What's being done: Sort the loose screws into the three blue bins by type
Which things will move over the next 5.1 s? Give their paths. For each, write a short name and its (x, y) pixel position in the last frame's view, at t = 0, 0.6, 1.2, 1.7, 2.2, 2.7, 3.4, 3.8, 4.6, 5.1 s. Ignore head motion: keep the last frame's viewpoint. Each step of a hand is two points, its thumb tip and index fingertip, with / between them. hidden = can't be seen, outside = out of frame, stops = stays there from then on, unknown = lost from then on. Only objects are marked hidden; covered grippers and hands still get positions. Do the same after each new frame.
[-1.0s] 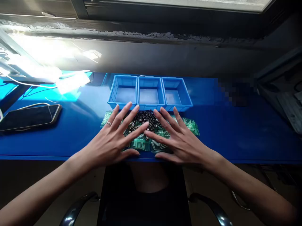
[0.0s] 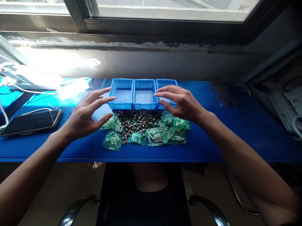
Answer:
left hand: (114, 114)/(118, 97) (134, 105)/(138, 103) (132, 108)/(138, 105) (137, 108)/(137, 108) (146, 114)/(146, 111) (149, 120)/(147, 110) (144, 107)/(145, 106) (146, 113)/(143, 109) (146, 111)/(143, 109) (145, 114)/(143, 111)
right hand: (160, 103)/(153, 97) (158, 106)/(150, 103) (163, 107)/(150, 105) (151, 113)/(144, 111) (151, 109)/(150, 104) (146, 111)/(148, 107) (147, 111)/(149, 108) (149, 110)/(148, 108) (148, 114)/(150, 109) (150, 114)/(150, 111)

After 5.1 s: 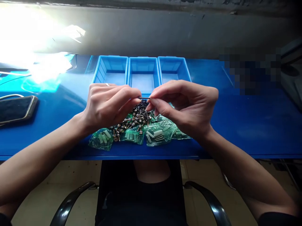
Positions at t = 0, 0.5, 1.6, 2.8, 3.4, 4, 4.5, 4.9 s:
black screw: (144, 99) (144, 100) (173, 79) stops
black screw: hidden hidden hidden (154, 92) (144, 96) (177, 64) (170, 85) hidden
left hand: (142, 104)/(140, 98) (146, 105)/(140, 98) (121, 82)/(121, 88) (134, 95)/(132, 93) (145, 101)/(143, 97) (121, 78)/(130, 83) (124, 79)/(127, 86) (123, 80)/(125, 88)
right hand: (150, 104)/(150, 99) (152, 108)/(154, 100) (153, 110)/(147, 101) (160, 91)/(161, 93) (148, 105)/(143, 90) (182, 67)/(182, 66) (146, 114)/(138, 110) (149, 105)/(145, 108)

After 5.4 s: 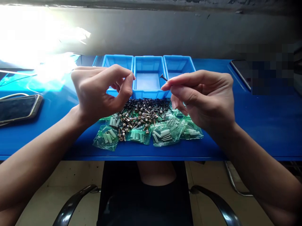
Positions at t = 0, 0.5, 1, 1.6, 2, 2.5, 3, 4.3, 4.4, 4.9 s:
black screw: (164, 78) (173, 77) (181, 77) (181, 77) (181, 77) (181, 77) (181, 77) hidden hidden hidden
black screw: hidden hidden hidden (162, 99) (162, 83) (190, 55) (172, 71) hidden hidden hidden
left hand: (131, 78)/(134, 87) (130, 79)/(132, 86) (133, 83)/(133, 88) (133, 83)/(134, 89) (135, 84)/(134, 90) (133, 84)/(134, 91) (135, 85)/(135, 93) (147, 95)/(148, 95) (150, 98)/(151, 96) (149, 93)/(151, 93)
right hand: (169, 88)/(170, 84) (172, 90)/(166, 83) (154, 111)/(148, 111) (162, 92)/(165, 96) (166, 88)/(170, 90) (192, 66)/(196, 58) (152, 116)/(144, 112) (164, 98)/(161, 94) (164, 98)/(163, 94) (162, 95)/(159, 90)

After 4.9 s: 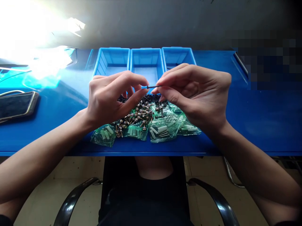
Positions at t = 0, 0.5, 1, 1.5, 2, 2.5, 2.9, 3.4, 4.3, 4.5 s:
silver hex-head screw: hidden hidden hidden hidden hidden hidden (159, 94) (139, 71) stops
left hand: (145, 88)/(146, 89) (145, 87)/(145, 85) (148, 91)/(143, 91) (150, 95)/(144, 92) (119, 57)/(121, 69) (133, 87)/(138, 84) (135, 88)/(137, 89) (132, 84)/(134, 89) (134, 87)/(135, 90) (138, 88)/(140, 84)
right hand: (157, 91)/(153, 85) (156, 92)/(159, 88) (156, 92)/(159, 86) (155, 95)/(159, 92) (190, 55)/(194, 46) (159, 109)/(154, 114) (161, 97)/(158, 92) (153, 106)/(139, 100) (153, 100)/(147, 104) (158, 93)/(156, 92)

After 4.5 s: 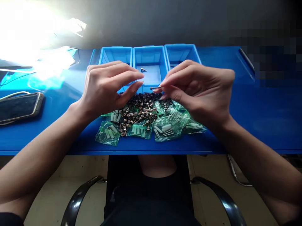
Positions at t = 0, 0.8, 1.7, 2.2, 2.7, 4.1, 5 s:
black screw: (155, 89) (156, 89) (155, 91) (155, 90) (191, 54) hidden hidden
silver hex-head screw: hidden hidden hidden hidden hidden (160, 86) (136, 70)
silver hex-head screw: hidden hidden hidden hidden hidden (151, 148) (151, 128)
left hand: (140, 88)/(142, 83) (154, 95)/(153, 89) (153, 96)/(150, 88) (152, 95)/(150, 91) (141, 86)/(139, 94) stops
right hand: (161, 92)/(160, 92) (159, 93)/(159, 92) (164, 94)/(156, 92) (164, 92)/(161, 92) (194, 58)/(193, 58) (161, 81)/(161, 82) (154, 156)/(154, 156)

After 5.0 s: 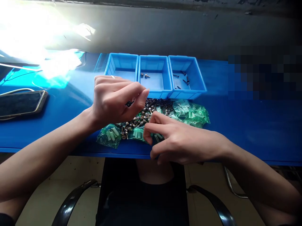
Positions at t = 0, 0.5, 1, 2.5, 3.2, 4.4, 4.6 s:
silver hex-head screw: (156, 132) (157, 119) (167, 86) hidden hidden hidden hidden
left hand: (147, 92)/(142, 98) (146, 92)/(141, 99) (146, 93)/(139, 99) (143, 91)/(138, 98) (144, 91)/(139, 98) (143, 90)/(139, 98) (144, 85)/(143, 88)
right hand: (155, 160)/(156, 160) (153, 126)/(158, 122) (168, 90)/(163, 83) (152, 110)/(151, 112) (177, 84)/(168, 70) (169, 98)/(157, 101) (171, 96)/(157, 102)

